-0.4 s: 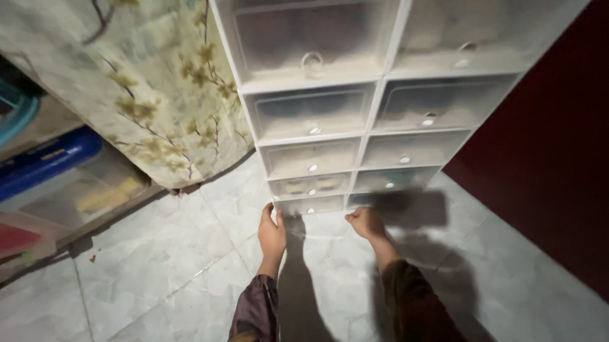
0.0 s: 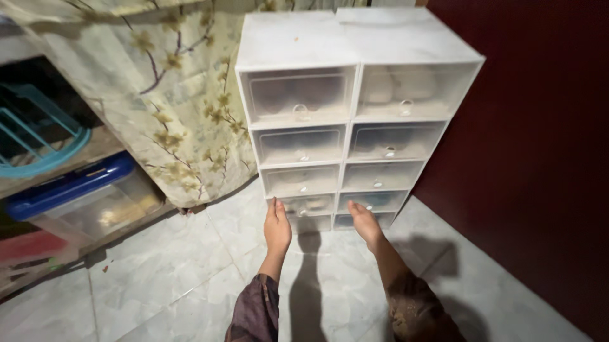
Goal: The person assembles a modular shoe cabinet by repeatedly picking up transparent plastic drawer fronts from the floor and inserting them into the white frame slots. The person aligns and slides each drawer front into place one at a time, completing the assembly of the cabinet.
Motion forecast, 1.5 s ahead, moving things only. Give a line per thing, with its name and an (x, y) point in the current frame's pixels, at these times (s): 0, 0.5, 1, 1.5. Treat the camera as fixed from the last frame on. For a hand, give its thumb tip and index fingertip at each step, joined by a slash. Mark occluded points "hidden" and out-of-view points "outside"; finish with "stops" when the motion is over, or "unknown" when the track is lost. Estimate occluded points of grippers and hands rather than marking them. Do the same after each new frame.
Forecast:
left hand: (278, 202)/(275, 197) (286, 193)/(285, 184) unknown
right hand: (350, 202)/(349, 203) (379, 190)/(376, 195) (385, 183)/(376, 185) (386, 192)/(382, 192)

